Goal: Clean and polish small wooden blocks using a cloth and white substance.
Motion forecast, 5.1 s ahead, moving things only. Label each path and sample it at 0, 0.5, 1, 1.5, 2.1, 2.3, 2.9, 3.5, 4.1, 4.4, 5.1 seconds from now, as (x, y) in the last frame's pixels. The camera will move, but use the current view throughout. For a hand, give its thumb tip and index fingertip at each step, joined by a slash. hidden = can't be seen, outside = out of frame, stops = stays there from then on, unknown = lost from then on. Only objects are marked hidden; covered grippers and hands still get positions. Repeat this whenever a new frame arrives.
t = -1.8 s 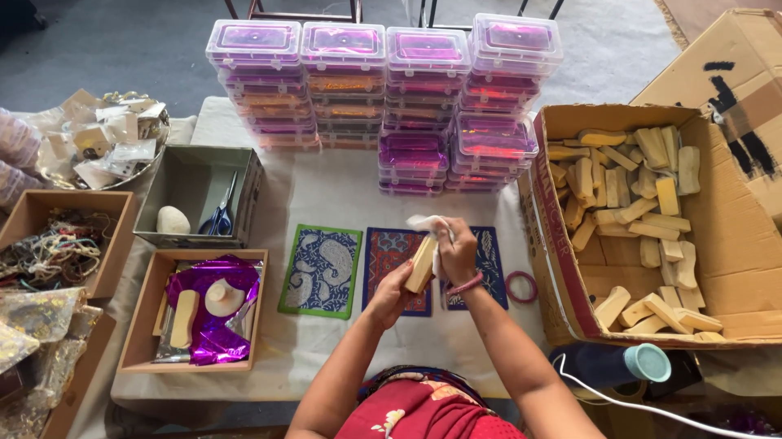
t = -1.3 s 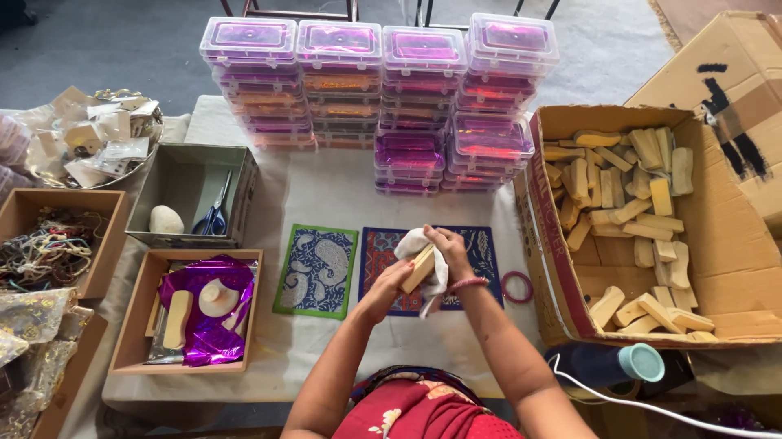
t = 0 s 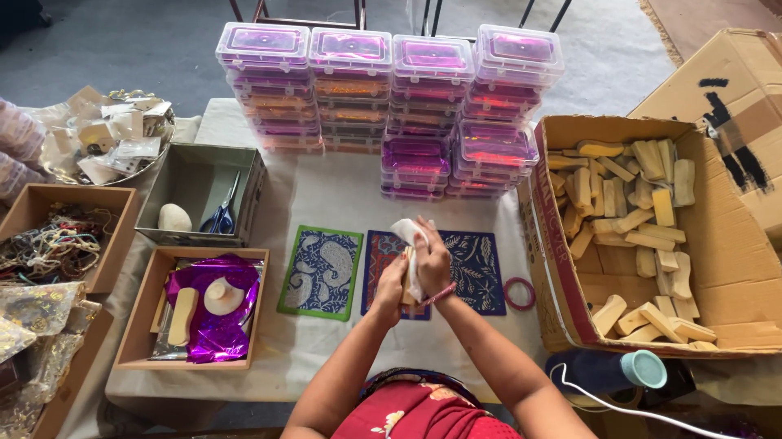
pair of small wooden blocks: (409, 277) (407, 284) (407, 281) (408, 276) (383, 258) (388, 263) (404, 275) (415, 283) (416, 287) (390, 251) hidden
white polishing cloth: (413, 246) (402, 261) (403, 246) (427, 246) (388, 261) (394, 241) (409, 235) (423, 272) (420, 269) (407, 257) (410, 239)
left hand: (402, 257)/(415, 250) (408, 256)/(415, 258) (401, 253)/(408, 246) (399, 255)/(409, 250) (366, 243)/(382, 240) (392, 257)/(403, 245) (393, 243)/(413, 243) (419, 262)/(423, 257) (416, 264)/(428, 264) (386, 246)/(379, 230) (383, 243)/(404, 237)
right hand: (417, 236)/(413, 223) (404, 257)/(406, 242) (406, 256)/(408, 247) (441, 227)/(440, 236) (402, 275)/(401, 253) (399, 255)/(397, 235) (409, 248)/(407, 243) (411, 241)/(406, 250) (412, 242)/(413, 245) (402, 257)/(399, 244) (390, 271)/(385, 259)

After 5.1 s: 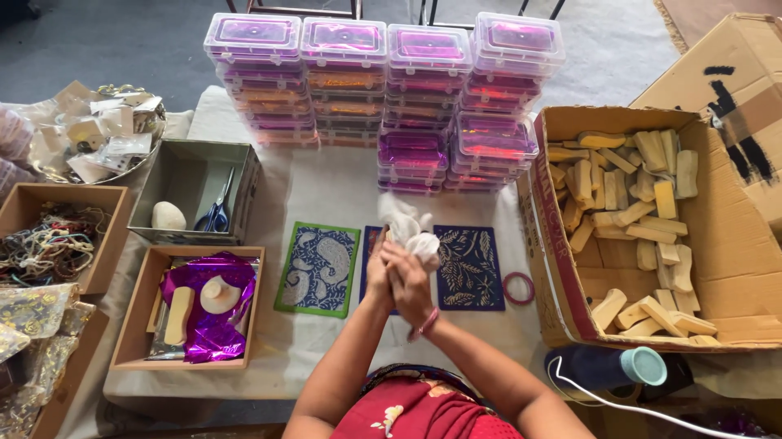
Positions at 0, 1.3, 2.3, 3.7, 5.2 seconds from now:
white polishing cloth: (409, 234) (400, 243) (416, 239) (487, 251) (487, 251)
purple and silver foil sheet: (214, 309) (214, 309) (214, 309) (214, 309) (199, 291)
left hand: (382, 238)/(403, 231) (404, 259)/(410, 246) (413, 267)/(417, 250) (411, 271)/(414, 241) (244, 307)/(207, 288)
right hand: (389, 266)/(384, 255) (416, 236)/(412, 234) (418, 227)/(416, 228) (428, 262)/(444, 232) (252, 295)/(226, 293)

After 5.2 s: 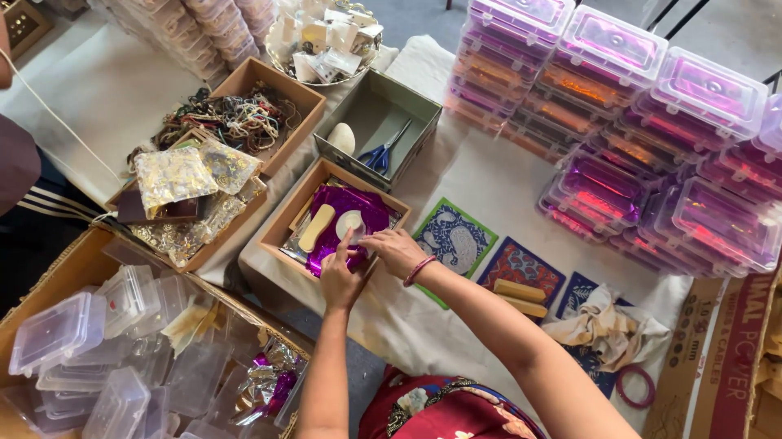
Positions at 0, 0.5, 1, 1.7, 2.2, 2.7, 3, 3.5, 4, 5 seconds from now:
pair of small wooden blocks: (520, 298) (520, 298) (520, 298) (520, 298) (520, 298) (515, 308) (544, 304) (553, 300) (504, 332) (520, 297)
purple and silver foil sheet: (346, 229) (345, 232) (361, 230) (437, 256) (516, 277) (509, 257) (522, 279) (517, 288) (506, 270) (511, 275)
left hand: (367, 260)/(349, 228) (361, 258)/(361, 241) (357, 263)/(356, 244) (431, 278)/(406, 242) (494, 275)/(485, 259) (498, 273)/(482, 231) (521, 286)/(515, 258) (501, 286)/(508, 265) (482, 261)/(478, 232) (502, 329)/(509, 294)
right hand: (380, 254)/(360, 241) (377, 250)/(377, 250) (394, 246)/(391, 242) (486, 282)/(486, 277) (571, 275)/(568, 278) (524, 329)/(534, 300) (535, 327)/(554, 311) (545, 321)/(566, 308) (514, 353)/(521, 327) (521, 318)/(543, 302)

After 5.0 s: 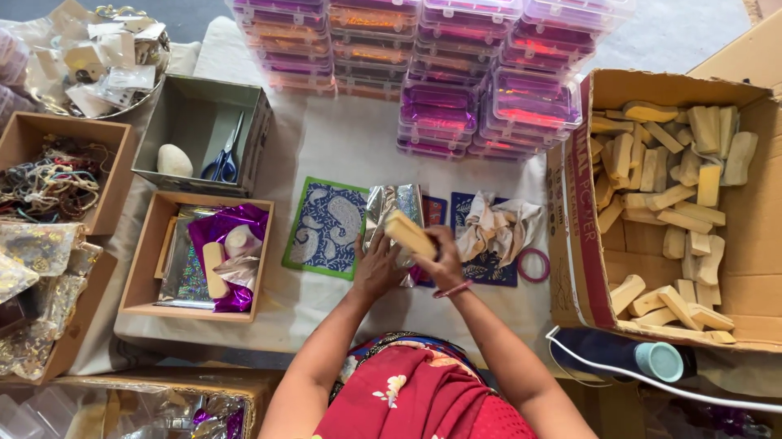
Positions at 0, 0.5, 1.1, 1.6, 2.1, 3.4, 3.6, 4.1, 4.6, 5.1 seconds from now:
pair of small wooden blocks: (411, 235) (397, 244) (403, 245) (407, 246) (406, 249) hidden hidden hidden hidden hidden
left hand: (408, 270)/(401, 237) (395, 271)/(369, 228) (401, 260)/(400, 235) (403, 262)/(403, 238) (401, 268)/(402, 243) (403, 236)/(395, 236) (400, 233)/(395, 231) (401, 236)/(400, 226) (395, 241)/(394, 227) (394, 239)/(395, 222)
right hand: (415, 254)/(427, 231) (401, 259)/(410, 239) (418, 219)/(429, 214) (410, 226)/(419, 221) (404, 283)/(409, 245) (405, 256)/(400, 245) (408, 248)/(402, 235) (409, 243)/(404, 226) (407, 246)/(395, 215) (414, 239)/(404, 225)

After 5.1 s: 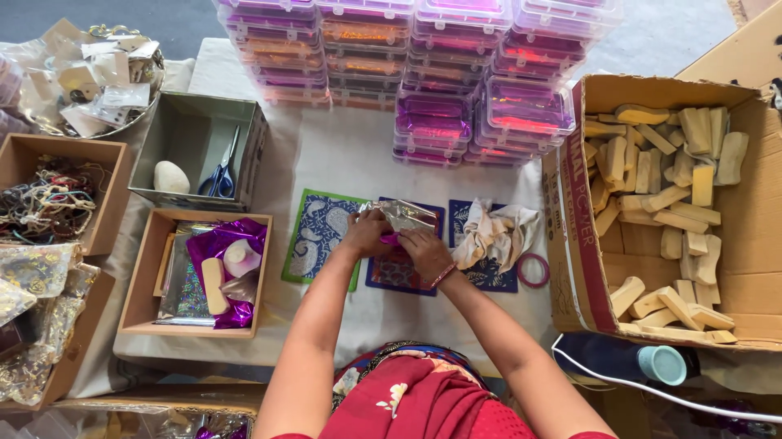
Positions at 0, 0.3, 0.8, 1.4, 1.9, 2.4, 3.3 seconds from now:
left hand: (390, 249)/(390, 231) (395, 249)/(387, 215) (385, 231)/(389, 224) (389, 247)/(390, 229) (386, 238)/(388, 223) (390, 248)/(389, 230) (389, 248)/(388, 235)
right hand: (410, 248)/(400, 235) (408, 251)/(395, 234) (405, 236)/(392, 219) (407, 241)/(395, 228) (403, 233)/(396, 213) (404, 244)/(400, 228) (410, 247)/(401, 229)

